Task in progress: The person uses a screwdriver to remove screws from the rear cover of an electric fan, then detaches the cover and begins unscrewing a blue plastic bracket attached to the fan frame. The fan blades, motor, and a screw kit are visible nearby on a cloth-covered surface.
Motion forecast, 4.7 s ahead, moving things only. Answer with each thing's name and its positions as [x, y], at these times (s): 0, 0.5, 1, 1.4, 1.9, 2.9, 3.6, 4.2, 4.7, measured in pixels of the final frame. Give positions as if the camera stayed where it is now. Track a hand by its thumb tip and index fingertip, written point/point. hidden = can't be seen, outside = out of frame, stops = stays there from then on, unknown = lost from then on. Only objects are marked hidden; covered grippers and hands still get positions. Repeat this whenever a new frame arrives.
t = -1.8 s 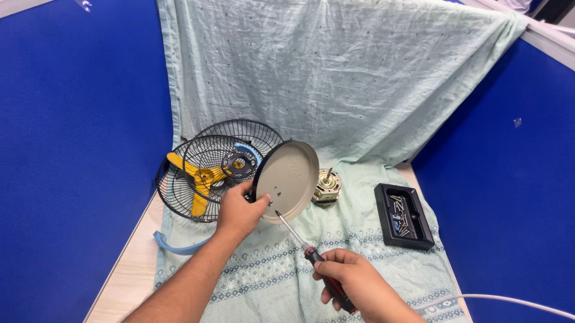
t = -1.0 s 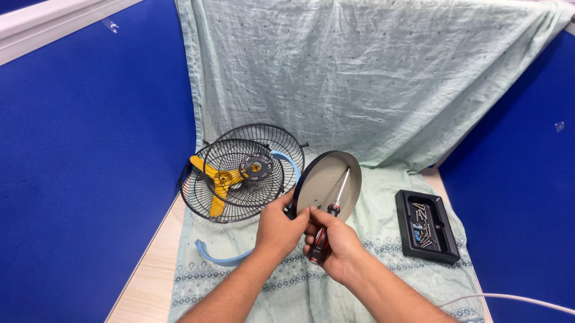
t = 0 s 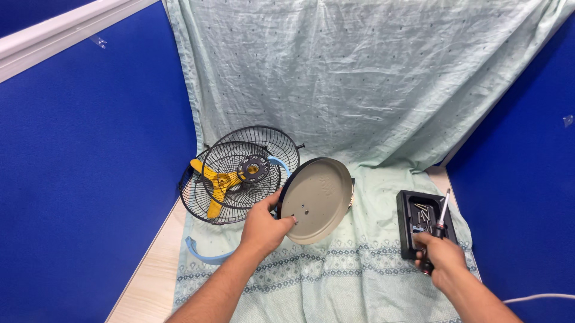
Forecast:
red and black screwdriver: [438, 230] [448, 236] [373, 212] [360, 217] [351, 241] [341, 223] [341, 208] [364, 183] [325, 218]
round metal fan cover with blue bracket: [315, 200] [315, 201] [317, 192] [320, 195] [320, 189] [315, 177] [308, 159] [290, 158] [300, 179]
small metal screw: [306, 213] [306, 213] [309, 205] [310, 208] [310, 203] [304, 186] [293, 166] [276, 165] [289, 185]
left hand: [294, 218]/[283, 189] [293, 218]/[293, 202] [294, 213]/[292, 197] [294, 212]/[294, 196] [289, 204]/[292, 195] [276, 187]/[279, 214] [289, 189]/[280, 167] [272, 174]/[258, 163] [281, 189]/[267, 178]
right hand: [416, 237]/[419, 242] [429, 237]/[429, 241] [359, 208]/[356, 215] [341, 213]/[344, 218] [369, 197]/[339, 198] [345, 187]/[329, 187] [340, 171]/[329, 176] [373, 205]/[362, 186] [330, 234]/[322, 219]

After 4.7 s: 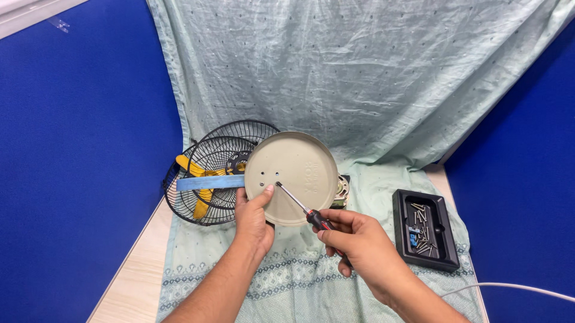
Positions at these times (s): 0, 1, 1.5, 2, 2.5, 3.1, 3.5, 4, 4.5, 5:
red and black screwdriver: [314, 218] [335, 240] [338, 245] [339, 248] [340, 248] [342, 248] [340, 252] [343, 249] [344, 245] [340, 250]
round metal fan cover with blue bracket: [291, 178] [310, 199] [312, 202] [316, 210] stops
small metal screw: [278, 184] [299, 204] [301, 209] [305, 216] stops
left hand: [271, 188]/[257, 176] [293, 207]/[276, 202] [295, 212]/[279, 205] [302, 217]/[282, 213] stops
right hand: [318, 235]/[311, 219] [339, 253]/[337, 242] [352, 248]/[335, 254] [347, 257]/[347, 270] [356, 257]/[350, 262] [355, 261]/[343, 255] [347, 262]/[342, 268] [367, 250]/[348, 260] [357, 252]/[356, 266] [353, 260]/[348, 274]

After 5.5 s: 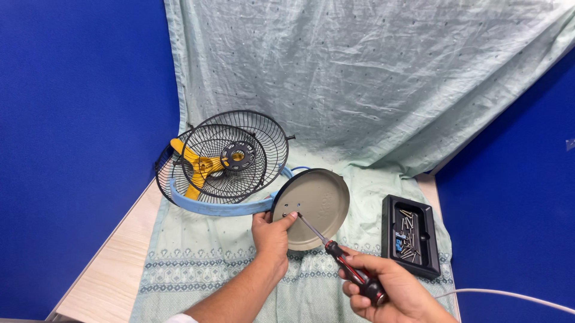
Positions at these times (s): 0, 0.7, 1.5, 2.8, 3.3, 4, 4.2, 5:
red and black screwdriver: [332, 248] [332, 247] [338, 247] [339, 252] [339, 255] stops
small metal screw: [298, 214] [300, 213] [303, 215] [305, 216] [306, 218] [307, 219] stops
right hand: [353, 259]/[340, 256] [354, 256]/[343, 263] [362, 254]/[350, 263] [351, 258]/[345, 263] [342, 266]/[336, 272] [346, 267]/[337, 275] [348, 269]/[348, 264] [353, 270]/[351, 271]

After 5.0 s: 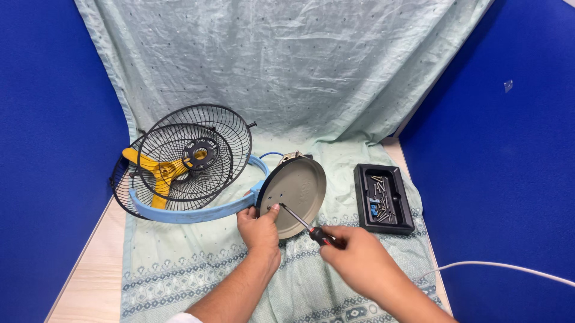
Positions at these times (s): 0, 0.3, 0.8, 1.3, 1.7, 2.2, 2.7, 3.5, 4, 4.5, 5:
red and black screwdriver: [317, 234] [319, 237] [319, 232] [320, 233] [321, 230] [321, 235] [318, 243] [319, 245] [316, 244] [318, 245] [320, 247]
right hand: [329, 243]/[329, 245] [333, 236]/[320, 249] [341, 232]/[332, 241] [330, 238]/[330, 252] [348, 231]/[333, 246] [329, 237]/[330, 252] [333, 244]/[314, 258] [314, 250]/[321, 261] [329, 246]/[315, 261] [335, 246]/[317, 266] [336, 245]/[320, 268]

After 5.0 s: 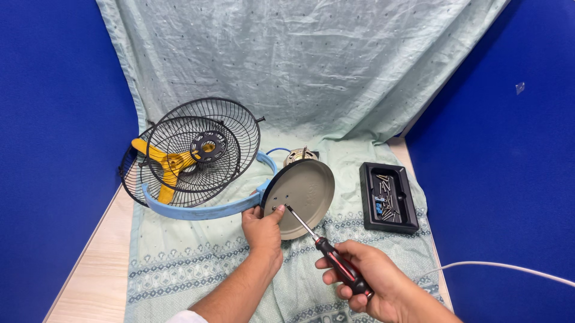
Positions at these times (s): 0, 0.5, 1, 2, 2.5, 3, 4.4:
right hand: [339, 243]/[322, 265] [340, 246]/[324, 270] [336, 246]/[326, 264] [327, 251]/[329, 259] [331, 255]/[326, 264] [327, 251]/[324, 270] [321, 240]/[322, 264]

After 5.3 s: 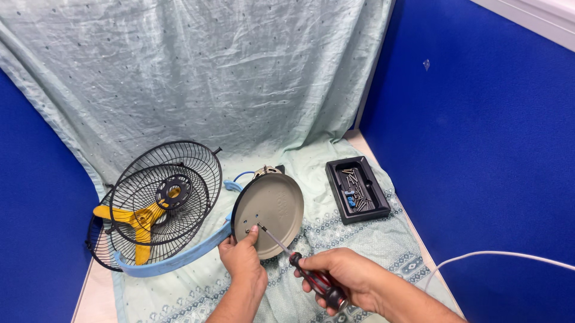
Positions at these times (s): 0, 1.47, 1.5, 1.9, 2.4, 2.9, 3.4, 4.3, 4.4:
red and black screwdriver: [296, 259] [297, 223] [297, 224] [295, 224] [294, 229] [306, 233] [375, 205] [280, 240] [281, 241]
left hand: [255, 227]/[238, 223] [266, 232]/[250, 225] [266, 232]/[248, 224] [266, 233]/[245, 227] [265, 234]/[245, 227] [260, 230]/[245, 226] [256, 231]/[239, 225] [239, 219]/[221, 211] [240, 219]/[223, 210]
right hand: [304, 260]/[303, 277] [276, 223]/[273, 232] [275, 225]/[272, 232] [271, 232]/[270, 238] [270, 231]/[267, 240] [284, 241]/[292, 246] [356, 208]/[365, 215] [288, 247]/[285, 246] [290, 250]/[282, 248]

